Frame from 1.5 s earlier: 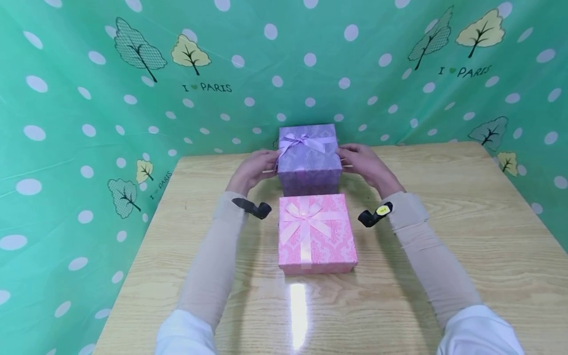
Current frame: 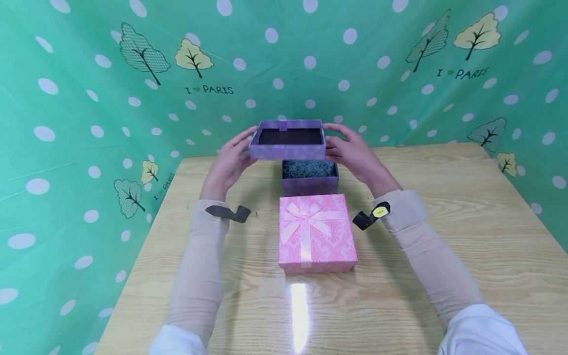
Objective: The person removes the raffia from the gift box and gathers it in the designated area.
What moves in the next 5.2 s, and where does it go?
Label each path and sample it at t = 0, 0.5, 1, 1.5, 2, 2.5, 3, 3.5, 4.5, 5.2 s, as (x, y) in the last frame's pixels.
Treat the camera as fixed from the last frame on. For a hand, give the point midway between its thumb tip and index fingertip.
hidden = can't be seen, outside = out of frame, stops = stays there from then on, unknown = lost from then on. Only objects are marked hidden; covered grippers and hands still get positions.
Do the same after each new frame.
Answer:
purple gift box lid: (288, 140) (276, 148) (255, 150) (238, 159) (230, 168) (231, 177) (232, 182) (232, 182) (228, 177) (228, 177)
left hand: (251, 132) (239, 142) (220, 147) (205, 157) (199, 167) (200, 178) (201, 182) (199, 181) (237, 154) (279, 163)
right hand: (323, 130) (306, 139) (283, 141) (262, 151) (252, 163) (249, 177) (252, 183) (247, 181) (267, 131) (297, 136)

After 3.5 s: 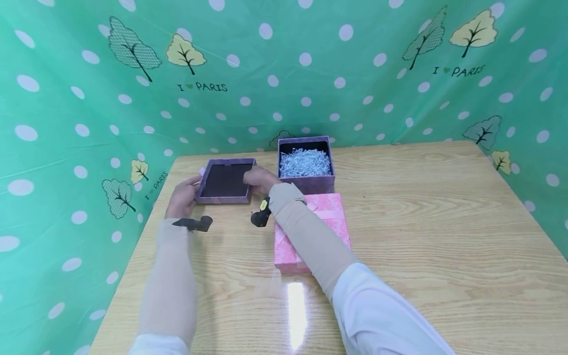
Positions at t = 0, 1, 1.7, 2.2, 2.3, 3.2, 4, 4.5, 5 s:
bunch of light blue raffia: (305, 164) (305, 164) (305, 164) (305, 164) (305, 164) (297, 164) (301, 158) (303, 151) (309, 142)
left hand: (193, 181) (231, 152) (274, 161) stops
right hand: (242, 180) (262, 130) (293, 135) (292, 150) (292, 153) (293, 164) (296, 148) (300, 136) (311, 124)

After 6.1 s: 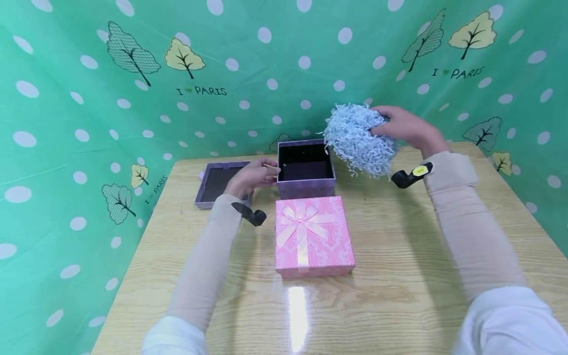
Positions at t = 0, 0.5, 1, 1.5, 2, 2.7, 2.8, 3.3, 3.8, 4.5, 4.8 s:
bunch of light blue raffia: (359, 140) (382, 157) (391, 166) (396, 171) (402, 173) stops
left hand: (274, 169) (274, 169) (274, 169) (274, 168) (273, 168) (268, 195) (269, 199) (274, 213) (278, 220) stops
right hand: (368, 117) (388, 136) (395, 151) (400, 156) (402, 144) (367, 162) (361, 171) (339, 208) stops

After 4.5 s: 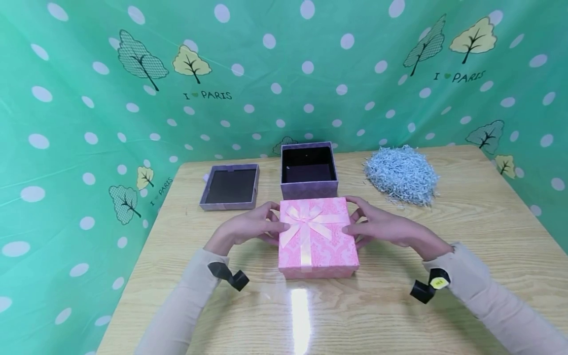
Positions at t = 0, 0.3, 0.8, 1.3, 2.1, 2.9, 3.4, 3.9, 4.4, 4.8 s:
pink gift box lid: (317, 234) (318, 233) (317, 221) (316, 189) (308, 161) (289, 162) (262, 168) (240, 192) (225, 206) (216, 215)
left hand: (282, 220) (282, 220) (279, 205) (276, 183) (269, 163) (245, 160) (222, 170) (203, 192) (188, 205) (181, 212)
right hand: (342, 214) (342, 214) (345, 199) (346, 176) (346, 157) (325, 153) (296, 158) (273, 181) (253, 195) (241, 206)

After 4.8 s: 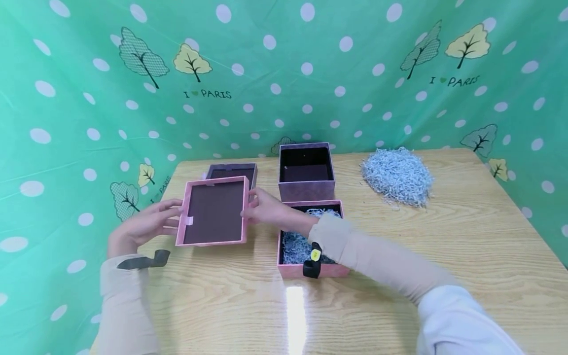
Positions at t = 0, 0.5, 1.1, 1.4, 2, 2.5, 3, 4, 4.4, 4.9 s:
pink gift box lid: (214, 212) (207, 228) (207, 240) stops
left hand: (178, 209) (176, 220) (178, 233) (178, 234) (179, 235) (177, 226) (209, 200) (278, 215) stops
right hand: (239, 204) (229, 225) (224, 241) (221, 245) (224, 248) (228, 230) (242, 216) (294, 225) (299, 238) (300, 240)

